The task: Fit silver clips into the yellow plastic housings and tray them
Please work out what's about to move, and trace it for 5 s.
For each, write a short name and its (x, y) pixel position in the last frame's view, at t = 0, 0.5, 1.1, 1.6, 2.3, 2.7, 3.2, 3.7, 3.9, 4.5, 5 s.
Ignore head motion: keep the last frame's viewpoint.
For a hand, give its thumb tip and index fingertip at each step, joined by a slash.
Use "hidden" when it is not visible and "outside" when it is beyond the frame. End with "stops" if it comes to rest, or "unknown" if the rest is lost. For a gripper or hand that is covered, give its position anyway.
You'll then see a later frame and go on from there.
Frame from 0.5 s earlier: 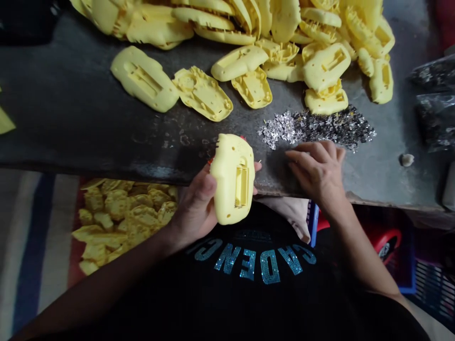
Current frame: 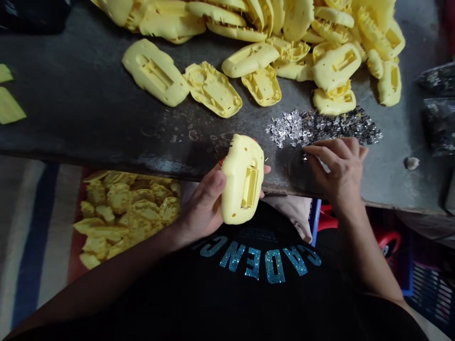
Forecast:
yellow plastic housing: (242, 179) (251, 190) (262, 197) (264, 198) (266, 200) (267, 201) (270, 201) (269, 199) (270, 199) (269, 201) (245, 169)
small silver clip: hidden (291, 157) (277, 186) (275, 187) (276, 186) (278, 184) (278, 186) hidden hidden hidden hidden
left hand: (211, 166)/(255, 153) (234, 170)/(269, 170) (257, 181)/(281, 173) (254, 178)/(280, 172) (261, 180)/(286, 176) (257, 176)/(289, 182) (262, 180)/(292, 174) (258, 177)/(288, 176) (265, 190)/(281, 173) (262, 204)/(264, 201) (232, 158)/(255, 143)
right hand: (306, 155)/(301, 152) (291, 158)/(290, 160) (282, 192)/(276, 192) (278, 192)/(275, 196) (283, 189)/(274, 192) (284, 189)/(279, 192) (284, 184)/(280, 190) (292, 186)/(285, 185) (278, 194)/(277, 164) (279, 195)/(282, 165) (314, 149)/(310, 147)

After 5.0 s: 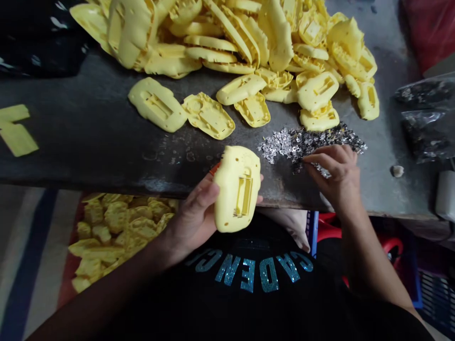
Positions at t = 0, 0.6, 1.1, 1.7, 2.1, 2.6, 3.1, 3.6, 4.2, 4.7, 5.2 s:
yellow plastic housing: (237, 189) (244, 193) (248, 199) (250, 200) (252, 200) (260, 203) (265, 218) (265, 220) (269, 227) (224, 222) hidden
small silver clip: hidden hidden hidden hidden hidden (304, 188) (280, 206) (272, 209) hidden hidden hidden
left hand: (223, 182)/(246, 163) (230, 184)/(252, 174) (233, 192)/(252, 181) (238, 189)/(256, 180) (242, 191)/(256, 181) (251, 190)/(271, 185) (254, 198)/(279, 194) (255, 201)/(277, 190) (271, 243)/(275, 199) (212, 232)/(226, 217) (133, 246)/(140, 235)
right hand: (303, 163)/(299, 162) (300, 179)/(298, 177) (297, 176)/(296, 174) (319, 174)/(316, 173) (301, 169)/(302, 170) (306, 188)/(305, 185) (288, 209)/(278, 209) (282, 216)/(266, 213) (275, 222)/(274, 192) (232, 221)/(223, 194) (243, 98)/(240, 96)

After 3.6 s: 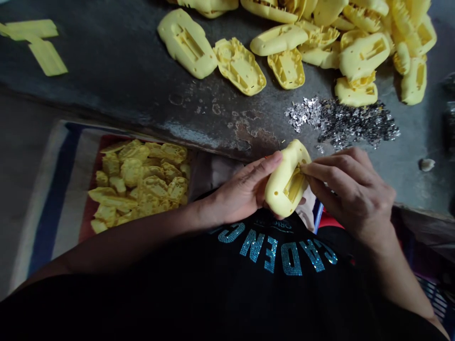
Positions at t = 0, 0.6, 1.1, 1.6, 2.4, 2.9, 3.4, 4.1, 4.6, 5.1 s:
yellow plastic housing: (287, 180) (294, 185) (248, 172) hidden hidden hidden hidden hidden hidden hidden
yellow plastic housing: (278, 39) (278, 39) (278, 39) (270, 45) (280, 68) (288, 30) (282, 172) (274, 164) (278, 180) (278, 180)
small silver clip: hidden hidden hidden hidden hidden hidden hidden (315, 154) (308, 159) (305, 161)
left hand: (286, 152)/(301, 157) (302, 192)/(303, 160) (236, 179)/(245, 175) (153, 189)/(158, 182) (242, 140)/(249, 141) (240, 107)/(271, 131) (276, 133)/(301, 157) (270, 136)/(295, 158) (278, 146)/(295, 161) unknown
right hand: (306, 179)/(295, 169) (298, 183)/(304, 151) (259, 171)/(260, 132) (278, 53)/(273, 52) (276, 100)/(288, 62) (325, 77)/(298, 59) (320, 152)/(321, 153) (320, 159)/(315, 157) (312, 170)/(304, 162) (310, 171)/(303, 161)

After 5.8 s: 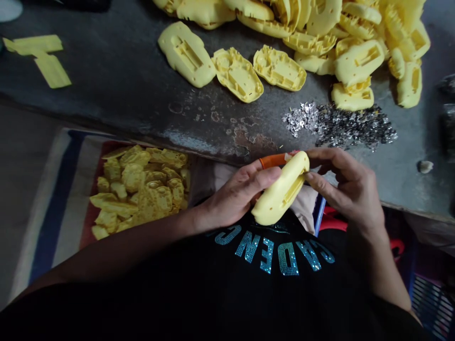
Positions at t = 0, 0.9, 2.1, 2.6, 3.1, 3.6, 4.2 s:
yellow plastic housing: (282, 189) (269, 206) (256, 165) (271, 180) (275, 187) stops
left hand: (287, 166)/(302, 158) (269, 226)/(281, 150) (240, 141)/(271, 143) (270, 152)/(295, 166) (272, 153)/(298, 172) (271, 152)/(298, 170) (273, 159)/(290, 163)
right hand: (302, 177)/(304, 162) (288, 182)/(287, 175) (303, 133)/(299, 135) (294, 173)/(299, 172) (292, 174)/(297, 171) (288, 166)/(293, 165) (287, 177)/(290, 155)

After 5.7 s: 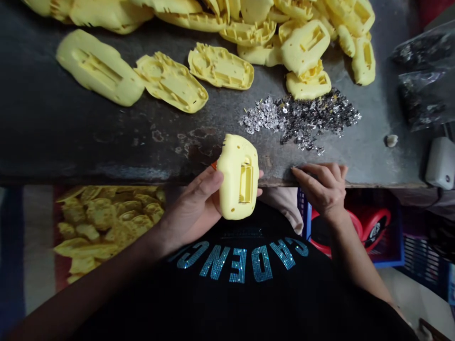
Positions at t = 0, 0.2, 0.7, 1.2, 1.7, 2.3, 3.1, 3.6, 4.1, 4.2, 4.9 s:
yellow plastic housing: (238, 177) (239, 177) (245, 193) (245, 198) (242, 196) (213, 199) hidden hidden hidden hidden hidden
yellow plastic housing: (171, 82) (171, 82) (171, 82) (171, 82) (171, 82) (171, 82) (188, 87) (224, 162) (231, 198) (229, 186) (246, 197)
yellow plastic housing: (100, 67) (100, 67) (100, 67) (100, 67) (100, 67) (100, 67) (112, 72) (180, 125) stops
small silver clip: hidden hidden (272, 185) (253, 186) (249, 184) hidden hidden hidden hidden hidden hidden
left hand: (223, 167)/(246, 156) (227, 166)/(248, 157) (233, 174)/(259, 173) (228, 175)/(264, 171) (221, 174)/(257, 173) (203, 229)/(220, 181) unknown
right hand: (301, 176)/(292, 171) (305, 173)/(302, 167) (279, 186)/(274, 184) (262, 192)/(247, 194) (264, 190)/(252, 185) (222, 190)/(206, 157) (208, 104)/(212, 97) (237, 165)/(256, 170) (297, 169)/(293, 160) (305, 148)/(304, 147) (281, 178)/(280, 177)

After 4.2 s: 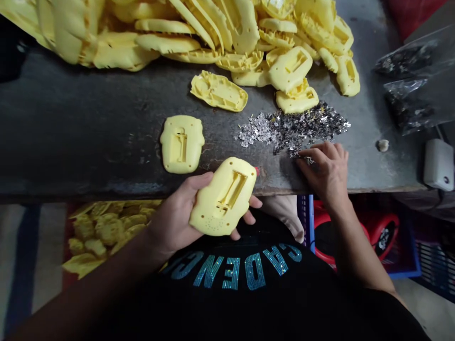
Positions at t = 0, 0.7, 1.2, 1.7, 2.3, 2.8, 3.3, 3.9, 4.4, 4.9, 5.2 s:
yellow plastic housing: (223, 197) (239, 207) (231, 217) (238, 217) (239, 217) (238, 219) (252, 204) (229, 226) (198, 186) (218, 186) (219, 188)
small silver clip: hidden (268, 184) (257, 181) (259, 187) (259, 188) (258, 191) hidden hidden hidden hidden hidden
left hand: (222, 169)/(257, 175) (236, 176)/(265, 180) (236, 179)/(271, 194) (240, 179)/(274, 192) (235, 180)/(270, 178) (236, 179)/(273, 187) (254, 222)/(267, 195) (227, 241)/(236, 187) (154, 172)/(214, 149) (188, 172)/(226, 151) (184, 167)/(229, 153)
right hand: (298, 158)/(297, 157) (272, 188)/(269, 187) (265, 193)/(254, 191) (268, 194)/(255, 195) (271, 193)/(255, 191) (268, 191)/(260, 179) (267, 196)/(264, 186) (240, 202)/(246, 193) (292, 152)/(291, 151) (277, 145)/(278, 148) (283, 144)/(282, 141)

